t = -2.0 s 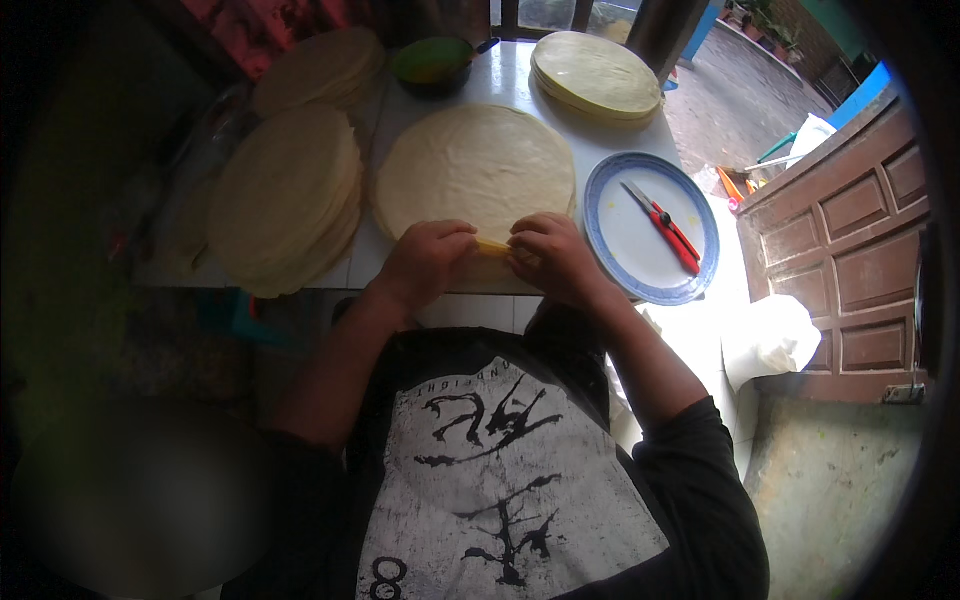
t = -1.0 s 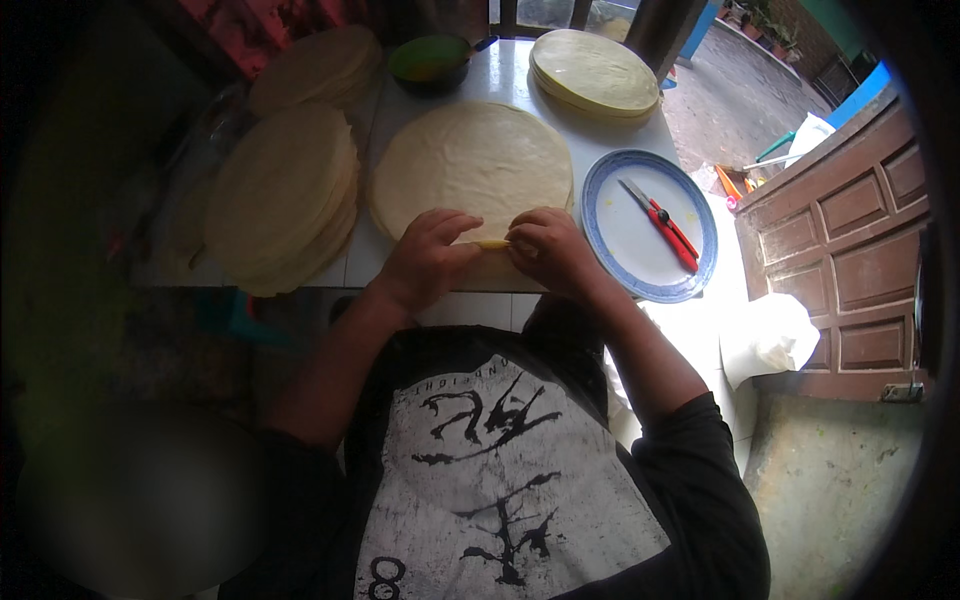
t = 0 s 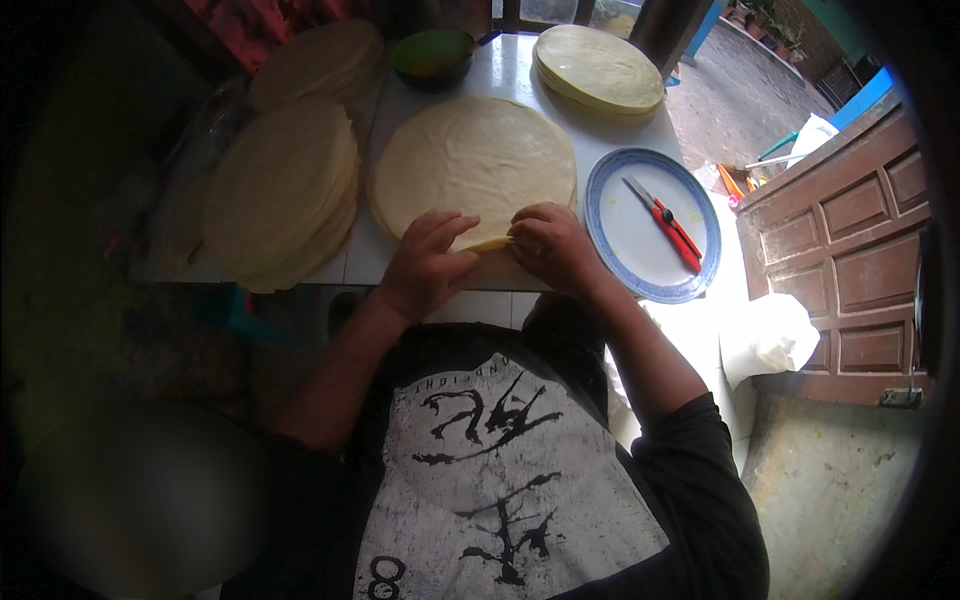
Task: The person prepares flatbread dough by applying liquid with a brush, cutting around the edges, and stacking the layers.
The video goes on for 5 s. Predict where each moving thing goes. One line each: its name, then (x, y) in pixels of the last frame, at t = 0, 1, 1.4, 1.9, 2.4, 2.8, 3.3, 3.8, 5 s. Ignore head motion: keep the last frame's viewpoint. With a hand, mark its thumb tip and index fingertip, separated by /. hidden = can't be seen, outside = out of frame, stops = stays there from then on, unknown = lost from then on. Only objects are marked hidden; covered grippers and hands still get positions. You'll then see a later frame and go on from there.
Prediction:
bunch of thin round dough sheets: (474, 172) (471, 156) (482, 140) (474, 144) (473, 179) (472, 170) stops
left hand: (473, 271)/(470, 259) (466, 207)/(466, 183) (465, 137)/(462, 122) (464, 158)/(461, 146) (468, 268)/(473, 250) (468, 234)/(467, 226) (470, 249)/(470, 238) (477, 256)/(484, 228) (481, 242)/(486, 234)
right hand: (516, 246)/(519, 238) (502, 190)/(504, 176) (514, 129)/(517, 115) (518, 155)/(522, 140) (536, 257)/(533, 250) (529, 254)/(529, 237) (524, 263)/(521, 250) (521, 240)/(526, 233) (525, 262)/(526, 249)

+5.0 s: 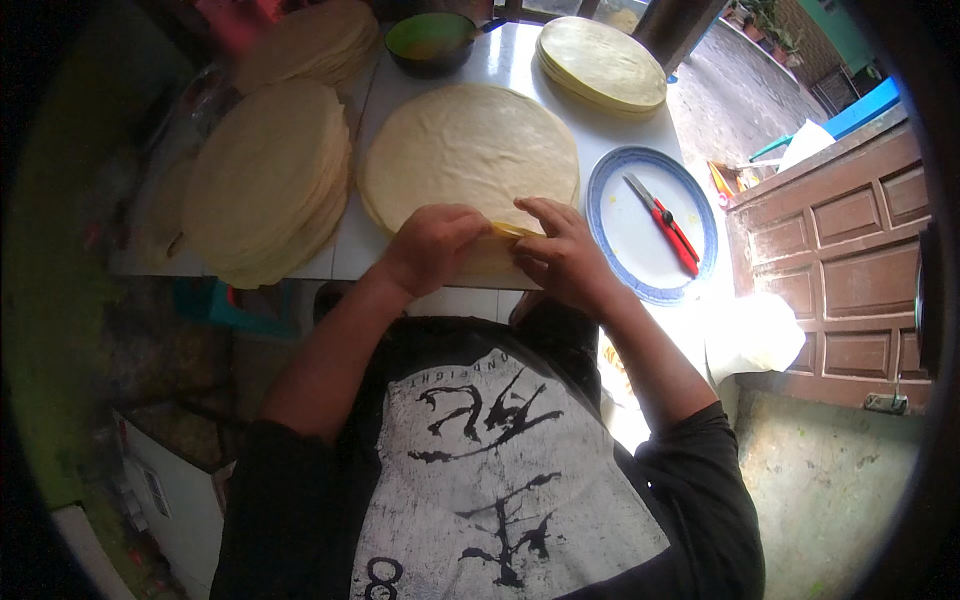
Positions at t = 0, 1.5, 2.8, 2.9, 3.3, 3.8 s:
bunch of thin round dough sheets: (471, 162) (473, 149) (476, 125) (473, 127) (473, 123) (474, 102)
left hand: (477, 238)/(483, 230) (475, 195)/(482, 170) (476, 89)/(483, 68) (475, 89)/(483, 68) (480, 79)/(487, 60) (472, 49)/(477, 36)
right hand: (522, 260)/(523, 246) (527, 247)/(528, 229) (520, 241)/(523, 213) (528, 180)/(548, 139) (527, 126)/(520, 114) (534, 83)/(527, 81)

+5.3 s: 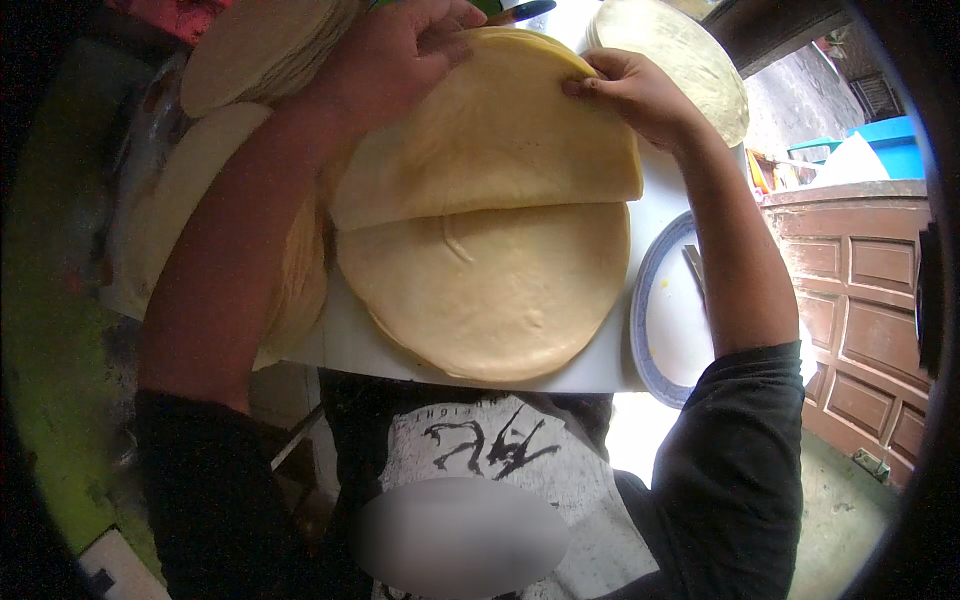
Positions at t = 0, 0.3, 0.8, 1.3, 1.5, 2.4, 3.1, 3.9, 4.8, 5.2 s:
bunch of thin round dough sheets: (492, 135) (496, 186) (488, 228) (486, 227) (484, 224) (474, 154) (479, 235) (482, 237) (484, 230) (498, 206)
left hand: (474, 44)/(472, 28) (475, 258)/(507, 220) (489, 347)/(517, 327) (495, 347)/(511, 315) (481, 319)/(498, 294) (443, 106)/(443, 85) (483, 350)/(499, 328) (482, 349)/(489, 330) (484, 329)/(488, 304) (475, 220)/(470, 176)
right hand: (565, 86)/(559, 79) (612, 257)/(606, 231) (556, 351)/(551, 325) (552, 320)/(556, 313) (546, 308)/(556, 294) (556, 88)/(561, 52) (571, 331)/(559, 323) (543, 337)/(549, 330) (526, 302)/(536, 287) (541, 196)/(545, 167)

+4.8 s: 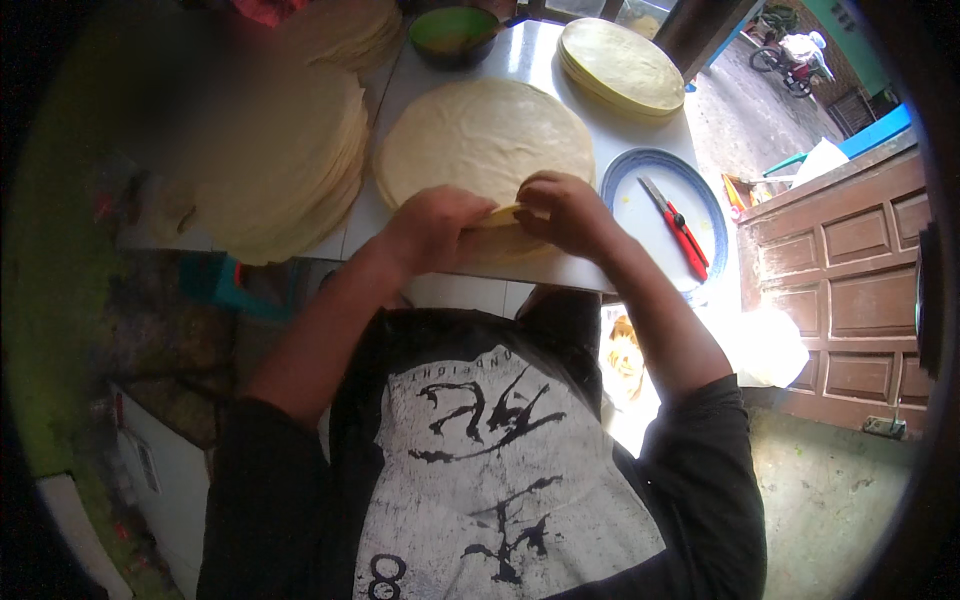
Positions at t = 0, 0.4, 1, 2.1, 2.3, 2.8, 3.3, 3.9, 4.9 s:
bunch of thin round dough sheets: (486, 153) (497, 134) (500, 116) (492, 154) (491, 155) (490, 155) stops
left hand: (485, 232)/(488, 210) (481, 132)/(478, 113) (475, 101)/(471, 81) (479, 237)/(496, 215) (486, 235)/(500, 222) (477, 252)/(485, 235) (485, 235)/(489, 227) (485, 244)/(490, 232) (489, 235)/(491, 222)
right hand: (518, 216)/(526, 205) (526, 129)/(528, 114) (525, 95)/(528, 83) (551, 252)/(553, 238) (540, 263)/(543, 252) (534, 254)/(536, 238) (535, 253)/(538, 244) (538, 252)/(542, 242) (538, 246)/(540, 235)

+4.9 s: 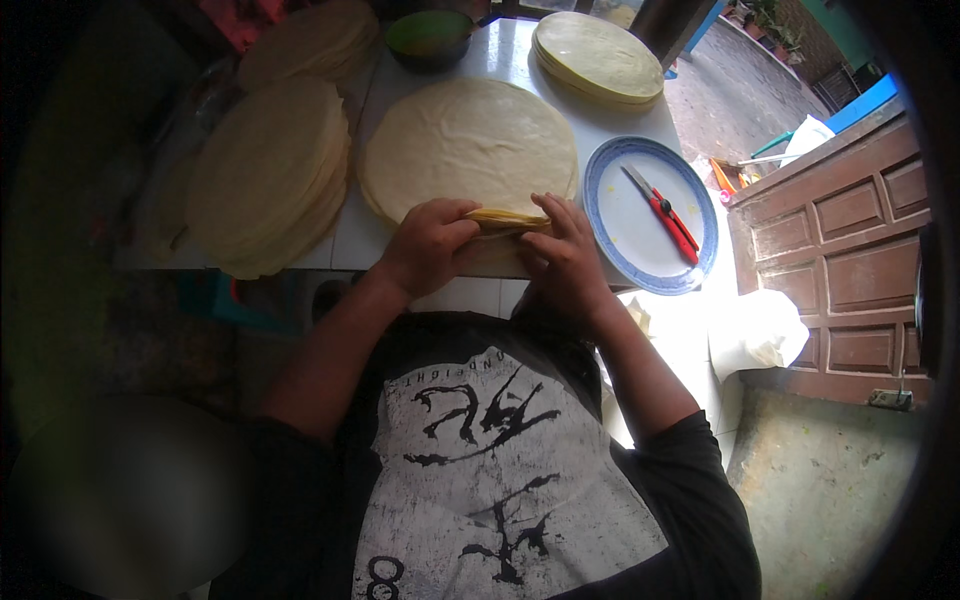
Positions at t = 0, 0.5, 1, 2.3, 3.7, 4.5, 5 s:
left hand: (476, 246)/(477, 232) (476, 235)/(473, 225) (472, 236)/(473, 221) (473, 240)/(472, 224) (468, 137)/(460, 124) (457, 234)/(462, 220) (464, 260)/(464, 235)
right hand: (528, 253)/(529, 241) (526, 239)/(528, 227) (523, 246)/(525, 237) (519, 239)/(523, 231) (551, 261)/(552, 240) (526, 266)/(527, 243) (526, 273)/(525, 250)

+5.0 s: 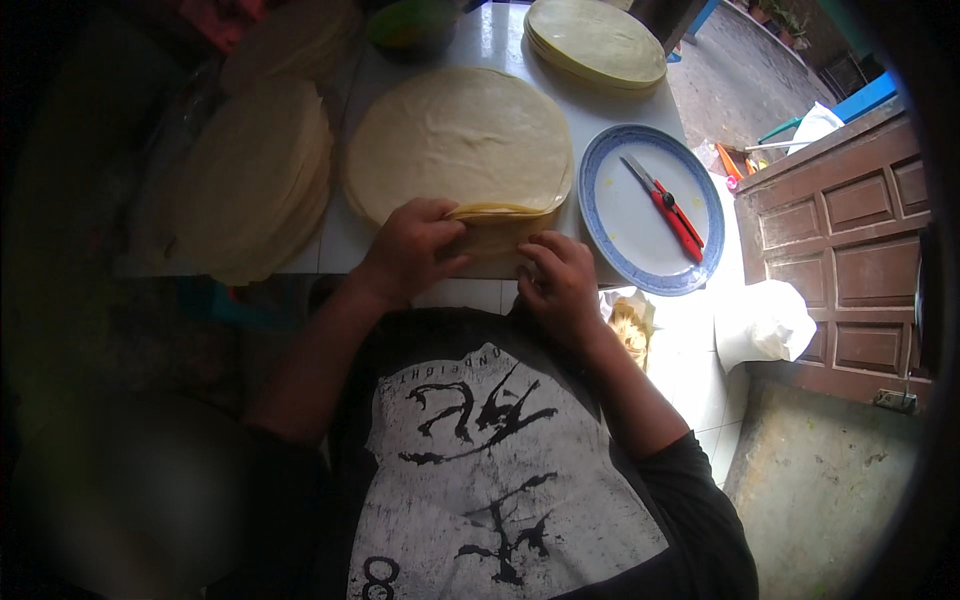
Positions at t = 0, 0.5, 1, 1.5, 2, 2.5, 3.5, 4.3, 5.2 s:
bunch of thin round dough sheets: (461, 148) (462, 145) (460, 146) (461, 146) (458, 134) (469, 131) (398, 156) (476, 166) (471, 162)
left hand: (461, 260)/(460, 235) (463, 250)/(465, 226) (462, 247)/(462, 225) (464, 252)/(462, 225) (461, 191)/(453, 179) (445, 122)/(439, 107) (406, 158)/(398, 151) (462, 260)/(469, 244) (468, 261)/(465, 252)
right hand: (525, 273)/(524, 249) (521, 257)/(522, 241) (520, 247)/(524, 238) (519, 241)/(525, 233) (519, 192)/(525, 179) (508, 119)/(512, 104) outside (530, 258)/(535, 245) (533, 267)/(536, 258)

